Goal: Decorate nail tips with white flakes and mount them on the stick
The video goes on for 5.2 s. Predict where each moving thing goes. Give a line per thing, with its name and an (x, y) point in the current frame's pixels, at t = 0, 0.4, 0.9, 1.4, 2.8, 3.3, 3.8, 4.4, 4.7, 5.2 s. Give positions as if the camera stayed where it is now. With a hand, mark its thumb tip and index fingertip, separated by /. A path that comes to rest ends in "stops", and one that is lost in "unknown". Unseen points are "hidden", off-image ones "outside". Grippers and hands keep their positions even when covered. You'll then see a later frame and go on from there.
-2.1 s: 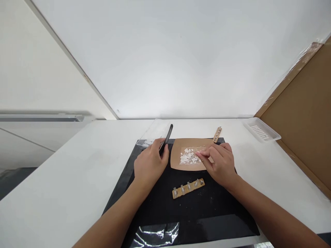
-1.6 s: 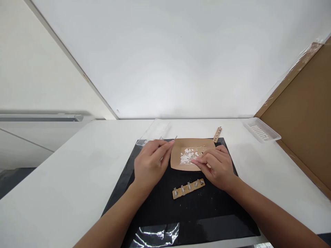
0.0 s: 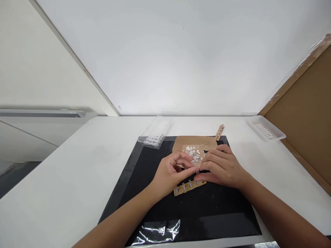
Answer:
wooden holder stick with nail tips: (189, 187) (189, 187) (189, 187) (194, 183) (194, 181) (194, 181) (194, 180) (194, 181) (194, 179) hidden
left hand: (198, 168)/(192, 162) (199, 170)/(194, 162) (199, 170)/(195, 163) (199, 189)/(202, 184) (202, 185)/(197, 178) (201, 184)/(197, 178) (201, 184)/(198, 178) (202, 185)/(198, 179) (202, 181)/(201, 179) (203, 183)/(204, 182)
right hand: (195, 173)/(204, 170) (196, 173)/(199, 166) (199, 171)/(199, 167) (205, 179)/(204, 171) (203, 181)/(202, 176) (205, 181)/(200, 176) (205, 183)/(202, 178) (205, 183)/(205, 180) (205, 182)/(208, 181) (207, 180)/(208, 181)

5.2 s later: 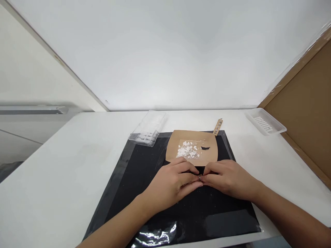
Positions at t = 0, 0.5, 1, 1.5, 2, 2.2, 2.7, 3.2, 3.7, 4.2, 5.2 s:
wooden holder stick with nail tips: hidden hidden hidden (192, 184) (192, 183) (192, 183) (192, 183) (191, 183) (191, 184) (192, 183) (197, 170)
left hand: (201, 184)/(201, 183) (201, 183)/(198, 185) (201, 186)/(198, 184) (196, 202)/(194, 177) (196, 195)/(193, 179) (196, 190)/(193, 180) (195, 192)/(193, 181) (195, 196)/(192, 180) (190, 204)/(192, 179) (186, 188)/(195, 175) (194, 177)/(188, 165)
right hand: (205, 181)/(205, 181) (205, 179)/(208, 184) (205, 180)/(205, 185) (206, 184)/(200, 178) (204, 183)/(208, 180) (203, 187)/(210, 183) (200, 188)/(209, 182) (200, 191)/(199, 172) (200, 190)/(202, 176) (203, 190)/(202, 177) (212, 173)/(210, 164)

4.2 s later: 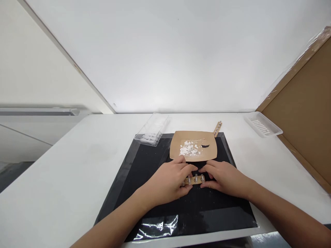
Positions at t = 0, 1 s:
wooden holder stick with nail tips: (192, 180) (197, 165)
left hand: (187, 183)/(196, 172) (195, 171)/(189, 161)
right hand: (202, 187)/(202, 175) (211, 169)/(209, 161)

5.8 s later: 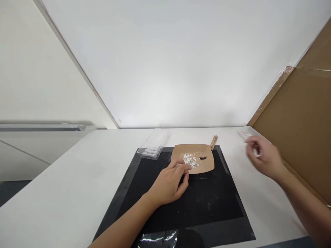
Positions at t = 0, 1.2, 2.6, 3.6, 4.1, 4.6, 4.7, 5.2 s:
wooden holder stick with metal studs: (214, 143) (213, 145) (202, 184) (202, 184) (200, 179) stops
brown paper tray of white flakes: (192, 158) (188, 152) (186, 154) stops
left hand: (185, 174)/(191, 171) (179, 163)/(177, 167) (200, 202)/(199, 192) (200, 203)/(198, 189) (187, 186)/(191, 182) (193, 188)/(191, 182) stops
right hand: (237, 146)/(236, 142) (211, 153)/(213, 153) (209, 177)/(202, 170) (211, 175)/(212, 173) (214, 176)/(215, 175) (215, 176)/(216, 176) (215, 176)/(215, 176) (212, 175)/(209, 176)

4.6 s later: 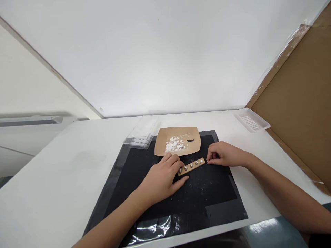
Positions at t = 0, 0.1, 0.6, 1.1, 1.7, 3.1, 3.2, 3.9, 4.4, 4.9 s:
right hand: (209, 163)/(209, 162) (209, 162)/(209, 162) (205, 161)/(202, 163) (203, 163)/(200, 161) (204, 161)/(203, 162) (202, 166)/(199, 162) (200, 168)/(198, 163) (197, 166)/(196, 164) (197, 166)/(198, 164) (191, 167)/(191, 161)

